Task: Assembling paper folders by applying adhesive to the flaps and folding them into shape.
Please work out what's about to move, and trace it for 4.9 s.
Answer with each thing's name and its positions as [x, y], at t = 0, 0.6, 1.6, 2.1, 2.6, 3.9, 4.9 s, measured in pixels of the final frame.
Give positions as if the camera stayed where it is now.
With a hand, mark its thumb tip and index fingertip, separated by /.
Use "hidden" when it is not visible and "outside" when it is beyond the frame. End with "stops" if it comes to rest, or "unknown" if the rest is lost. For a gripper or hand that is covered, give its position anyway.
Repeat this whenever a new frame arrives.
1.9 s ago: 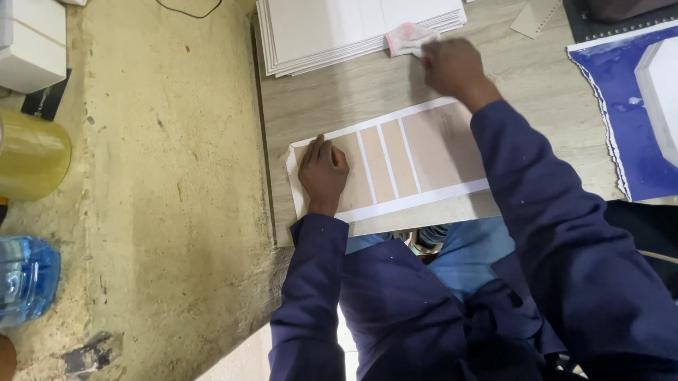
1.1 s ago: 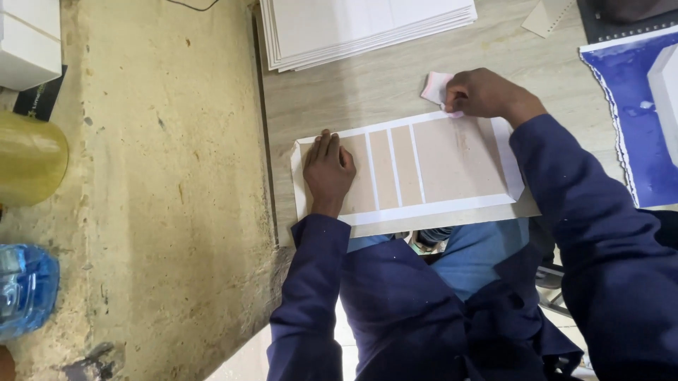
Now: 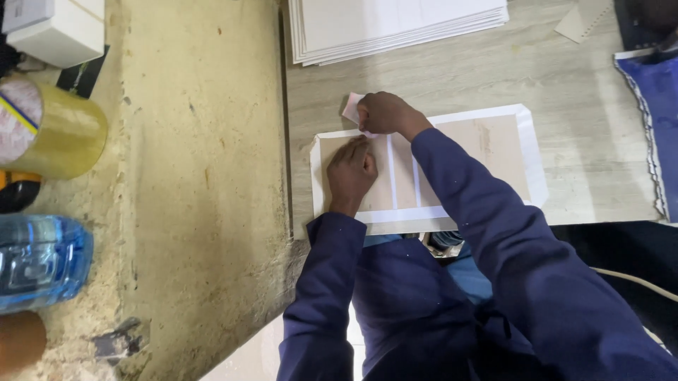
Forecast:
white paper-wrapped cardboard folder cover: [424, 169] [424, 171] [412, 223] [419, 231] [421, 235] [421, 234] [419, 214]
small pink and white cloth: [355, 110] [371, 73] [371, 79] stops
left hand: [361, 154]/[367, 145] [385, 212]/[380, 228] [324, 161]/[320, 143] [335, 159]/[332, 153] [330, 162]/[328, 158] [333, 175]/[335, 164] [352, 130]/[352, 126]
right hand: [364, 127]/[365, 126] [386, 94]/[394, 52] [460, 103]/[442, 97] [452, 116]/[456, 112] [458, 127]/[450, 123] [453, 129]/[452, 138] [438, 109]/[438, 105]

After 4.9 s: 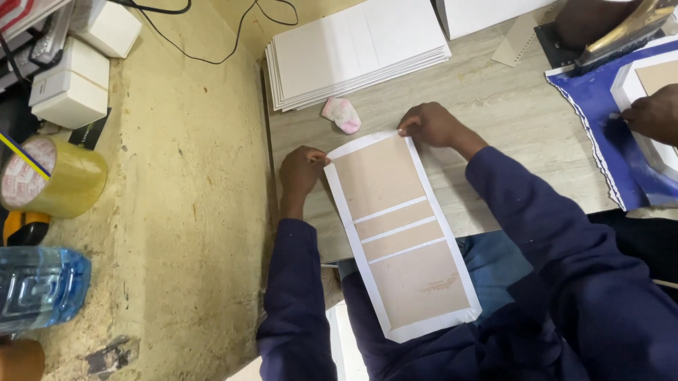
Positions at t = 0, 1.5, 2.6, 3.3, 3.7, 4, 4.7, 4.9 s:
white paper-wrapped cardboard folder cover: [396, 228] [395, 229] [396, 223] [397, 220] [410, 215] [391, 270] [399, 219] [400, 218]
small pink and white cloth: [341, 114] [341, 114] [338, 132] [411, 89] stops
left hand: [327, 159]/[326, 156] [342, 180]/[345, 167] [344, 177]/[353, 165] [343, 174]/[352, 169] [324, 175]/[330, 164] [312, 180]/[313, 171] [311, 165]/[316, 160] [323, 160]/[322, 155]
right hand: [399, 133]/[398, 129] [354, 172]/[384, 139] [347, 155]/[342, 151] [366, 268]/[355, 280] [372, 283]/[377, 282] [397, 250]/[399, 240] [405, 143]/[400, 136] [401, 121]/[395, 116]

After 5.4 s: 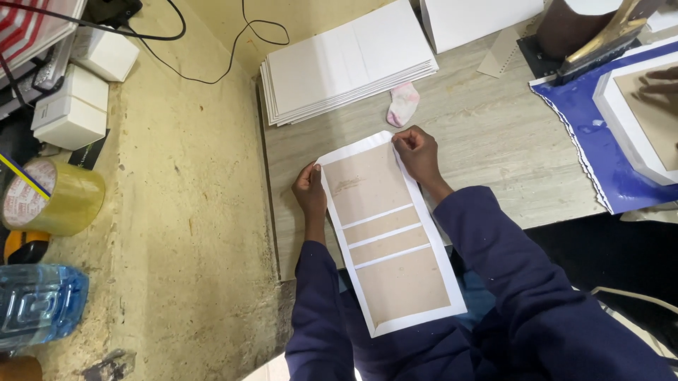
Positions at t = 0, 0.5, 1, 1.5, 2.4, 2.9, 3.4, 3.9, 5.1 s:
white paper-wrapped cardboard folder cover: [386, 232] [385, 234] [385, 231] [384, 234] [389, 237] [398, 243] stops
left hand: [318, 166]/[319, 161] [314, 169]/[317, 163] [316, 167]/[314, 160] [315, 169]/[320, 166] [316, 175]/[319, 180] [328, 182]/[330, 178] [332, 183]/[332, 179] [348, 196]/[339, 173] [341, 196]/[343, 180]
right hand: [396, 139]/[395, 137] [399, 135]/[396, 141] [398, 138]/[398, 146] [395, 139]/[396, 148] [395, 140]/[400, 150] [399, 149]/[398, 150] [351, 194]/[349, 168] [354, 192]/[357, 188] [402, 117]/[397, 106]

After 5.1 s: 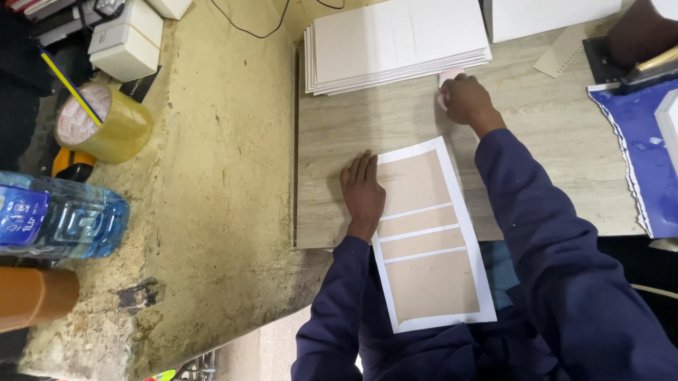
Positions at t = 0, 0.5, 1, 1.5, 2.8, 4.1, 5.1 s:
white paper-wrapped cardboard folder cover: [422, 231] [421, 231] [421, 230] [420, 231] [422, 230] [432, 169] [426, 169]
small pink and white cloth: [449, 83] [409, 148] [399, 148] [388, 156] [494, 127] [534, 129] [423, 126]
left hand: [371, 174]/[376, 158] [370, 175]/[376, 164] [373, 173]/[378, 168] [373, 174]/[379, 173] [365, 255]/[372, 256] [417, 208]/[403, 183] [397, 175]/[390, 159]
right hand: [446, 103]/[443, 91] [404, 158]/[408, 154] [396, 150]/[399, 148] [387, 158]/[387, 158] [480, 138]/[483, 142] [548, 117]/[542, 125] [421, 122]/[420, 125]

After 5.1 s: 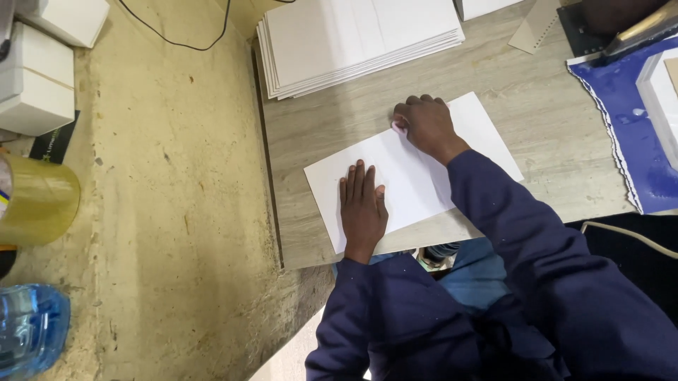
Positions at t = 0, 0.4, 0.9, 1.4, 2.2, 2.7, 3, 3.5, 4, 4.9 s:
small pink and white cloth: [403, 125] [448, 188] [403, 197] [417, 196] [428, 154] [449, 177] [449, 176] [433, 143] [448, 171] [445, 171]
left hand: [383, 186]/[372, 168] [379, 187]/[373, 168] [359, 185]/[359, 170] [367, 187]/[364, 173] [372, 189]/[363, 174] [372, 188]/[364, 174] [373, 188]/[363, 174] [371, 189]/[361, 176] [361, 253]/[356, 240] [372, 254]/[353, 237]
right hand: [400, 122]/[399, 124] [440, 201]/[440, 200] [377, 215]/[380, 213] [389, 211]/[393, 204] [394, 160]/[392, 160] [420, 200]/[411, 195] [423, 199]/[411, 194] [402, 164]/[402, 166] [421, 197]/[419, 197] [420, 196]/[417, 193]

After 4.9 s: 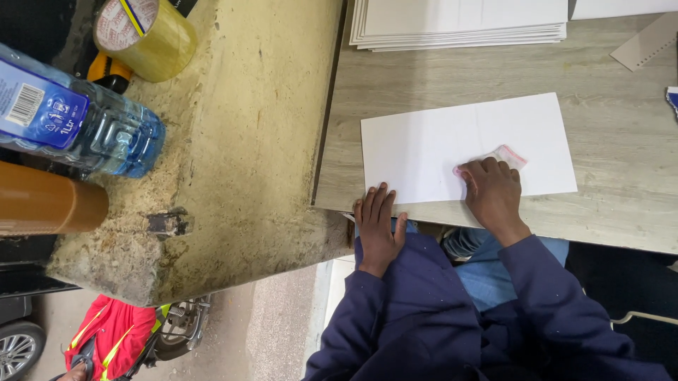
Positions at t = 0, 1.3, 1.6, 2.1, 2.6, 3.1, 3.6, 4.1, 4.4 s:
small pink and white cloth: [502, 159] [495, 108] [494, 115] [523, 143] [518, 134] [496, 165] [515, 155] [477, 134] [472, 99]
left hand: [405, 212]/[394, 191] [434, 153]/[416, 132] [433, 153]/[416, 133] [432, 153]/[416, 133] [431, 153]/[417, 133] [415, 154]/[418, 137] [403, 150]/[396, 132] stops
right hand: [468, 176]/[465, 173] [460, 128]/[456, 127] [461, 137]/[457, 136] [493, 167]/[482, 167] [489, 161]/[481, 159] [453, 165]/[452, 169] [492, 146]/[496, 150] [440, 149]/[434, 145] [431, 107]/[428, 103]

